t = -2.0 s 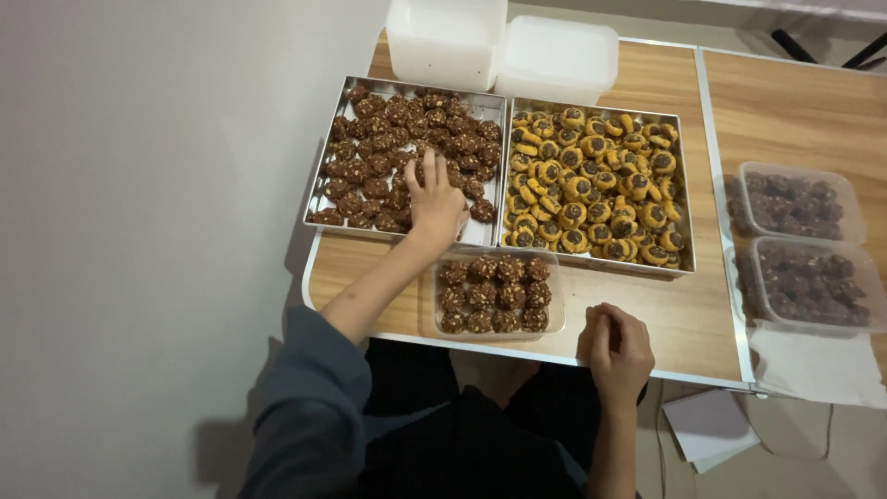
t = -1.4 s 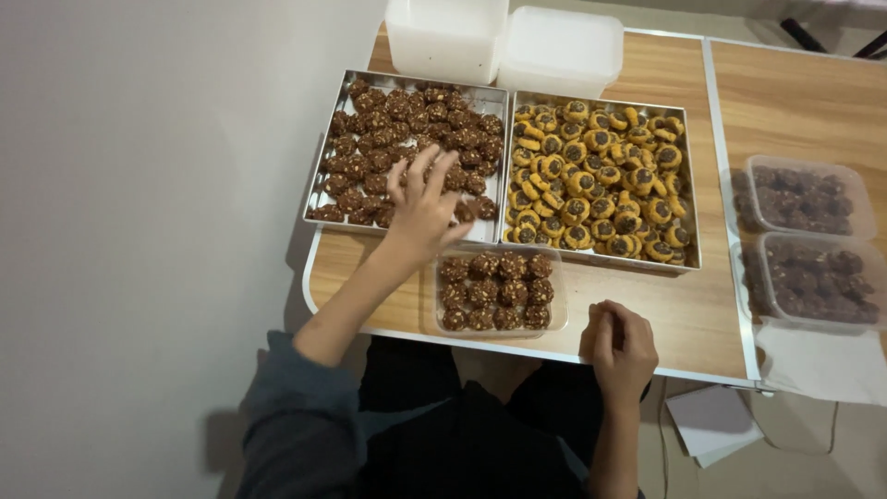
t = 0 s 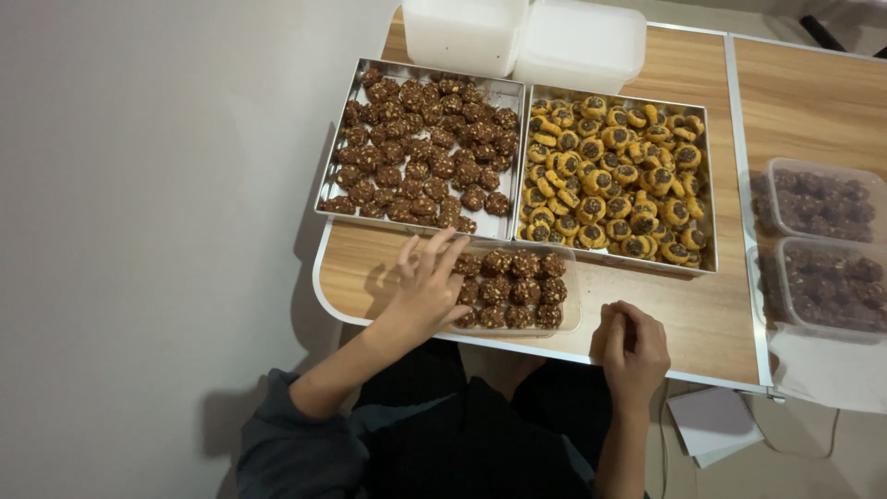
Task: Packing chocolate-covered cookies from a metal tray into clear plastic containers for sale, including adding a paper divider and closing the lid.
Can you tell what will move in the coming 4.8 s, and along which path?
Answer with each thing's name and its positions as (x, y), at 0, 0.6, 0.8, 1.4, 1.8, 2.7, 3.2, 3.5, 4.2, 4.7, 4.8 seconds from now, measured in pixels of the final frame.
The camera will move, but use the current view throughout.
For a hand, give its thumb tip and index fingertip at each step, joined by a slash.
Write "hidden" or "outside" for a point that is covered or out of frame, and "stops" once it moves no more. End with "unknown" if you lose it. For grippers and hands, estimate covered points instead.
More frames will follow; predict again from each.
left hand: (472, 316)/(452, 294) (475, 312)/(457, 289) (475, 313)/(457, 282) (433, 195)/(431, 187) (462, 211)/(438, 201) (451, 206)/(446, 199) (459, 197)/(444, 195) (422, 168)/(436, 175) (432, 190)/(453, 203) (440, 187)/(462, 202) (442, 188)/(461, 205)

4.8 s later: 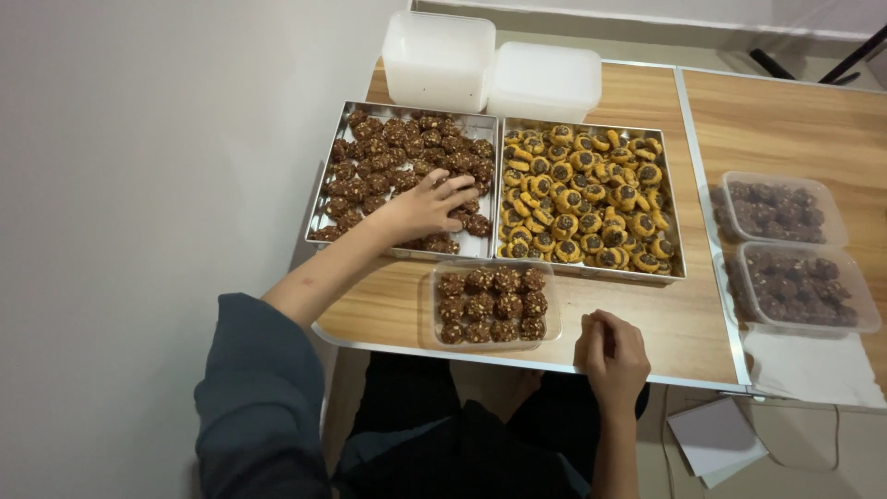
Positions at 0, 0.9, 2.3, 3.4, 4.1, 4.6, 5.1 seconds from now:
chocolate nut cookie: (459, 218) (479, 247) (537, 335) (533, 335) (538, 342) stops
left hand: (428, 219)/(446, 233) (481, 278)/(481, 247) (538, 341)/(536, 319) (534, 336)/(529, 324) (533, 332)/(526, 332) (447, 284)/(468, 289) (348, 203)/(359, 187)
right hand: (602, 326)/(596, 315) (603, 325)/(601, 317) (541, 348)/(544, 328) (539, 346)/(541, 336) (538, 350)/(541, 339) (573, 354)/(566, 332) (595, 320)/(590, 304)

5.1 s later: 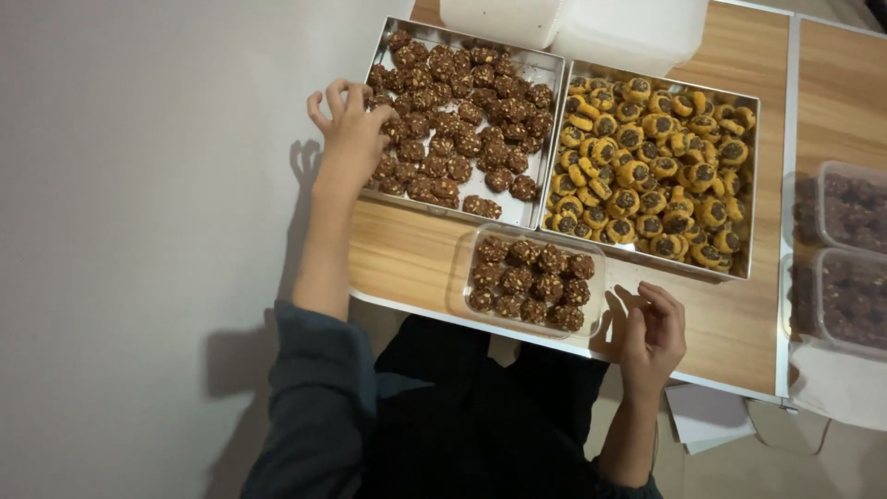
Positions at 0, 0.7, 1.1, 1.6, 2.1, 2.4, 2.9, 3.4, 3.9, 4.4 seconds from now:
chocolate nut cookie: (413, 126) (418, 128) (420, 130) (417, 128) (542, 303) (547, 311) stops
left hand: (384, 142)/(398, 125) (390, 153)/(406, 152) (403, 159)/(404, 150) (425, 148)/(420, 120) (534, 322)/(538, 286) (538, 323)/(547, 295) (535, 315)/(541, 296) (522, 318)/(523, 299) (517, 313)/(521, 297) (519, 320)/(530, 295)
right hand: (641, 309)/(639, 292) (643, 308)/(638, 297) (644, 307)/(637, 297) (643, 307)/(636, 299) (647, 309)/(641, 301) (647, 310)/(641, 301) (639, 315)/(637, 302) (555, 336)/(562, 311) (543, 328)/(563, 300) (541, 330)/(561, 297)

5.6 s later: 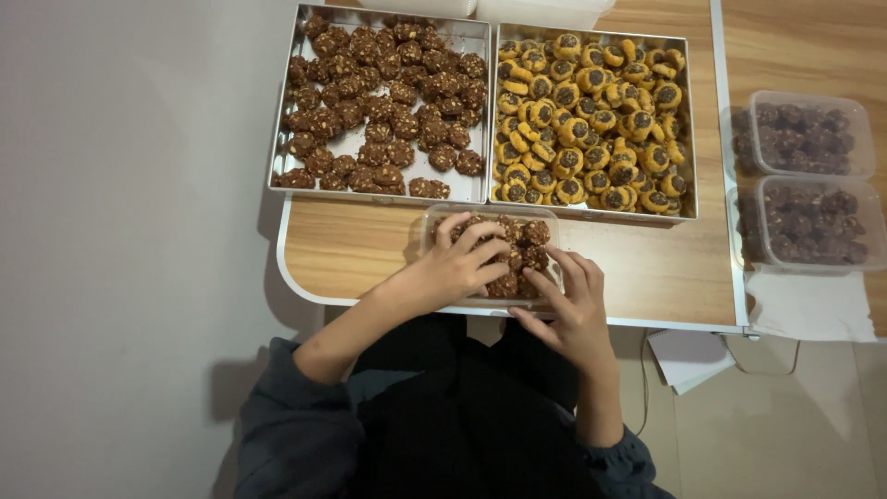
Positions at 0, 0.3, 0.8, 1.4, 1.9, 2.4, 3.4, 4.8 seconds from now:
left hand: (481, 297)/(500, 269) (483, 297)/(499, 267) (490, 297)/(502, 269) (495, 294)/(503, 267) (488, 293)/(498, 266) (494, 279)/(499, 265) (296, 163)/(293, 148) (465, 291)/(462, 278)
right hand: (509, 307)/(525, 272) (500, 308)/(517, 273) (498, 306)/(515, 269) (497, 302)/(514, 269) (519, 304)/(539, 273) (529, 303)/(543, 278) (594, 276)/(602, 257) (602, 279)/(611, 264)

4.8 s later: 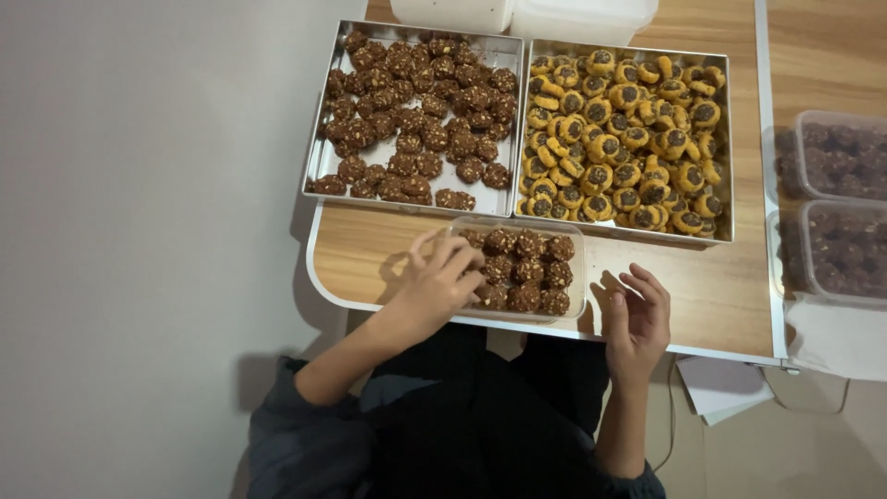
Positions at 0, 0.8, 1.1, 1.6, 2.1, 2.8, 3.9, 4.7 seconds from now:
left hand: (479, 298)/(476, 285) (377, 192)/(379, 177) (333, 167)/(340, 161) (386, 180)/(378, 178) (431, 197)/(404, 205) (436, 214)/(420, 177) (453, 120)/(467, 115) (451, 103)/(444, 80)

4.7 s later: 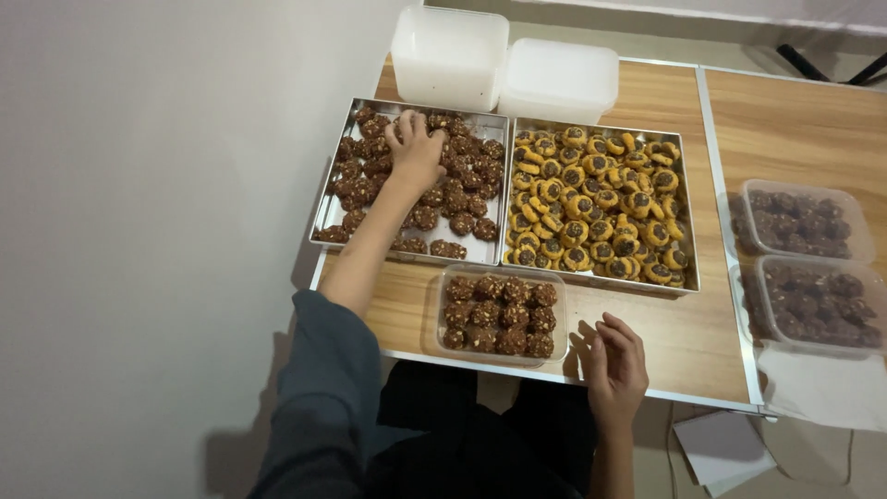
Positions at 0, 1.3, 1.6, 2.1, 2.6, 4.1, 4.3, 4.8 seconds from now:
chocolate nut cookie: hidden (474, 170) (475, 199) (460, 330) (457, 342) (449, 334) stops
left hand: (447, 171)/(442, 153) (474, 191)/(475, 163) (480, 222)/(483, 186) (457, 350)/(471, 315) (458, 341)/(450, 328) (402, 305)/(405, 300) stops
right hand: (598, 343)/(598, 328) (599, 341)/(597, 329) (598, 344)/(596, 331) (597, 344)/(597, 338) (600, 346)/(598, 339) (588, 375)/(592, 360) (585, 374)/(586, 357) (633, 223)/(629, 222)

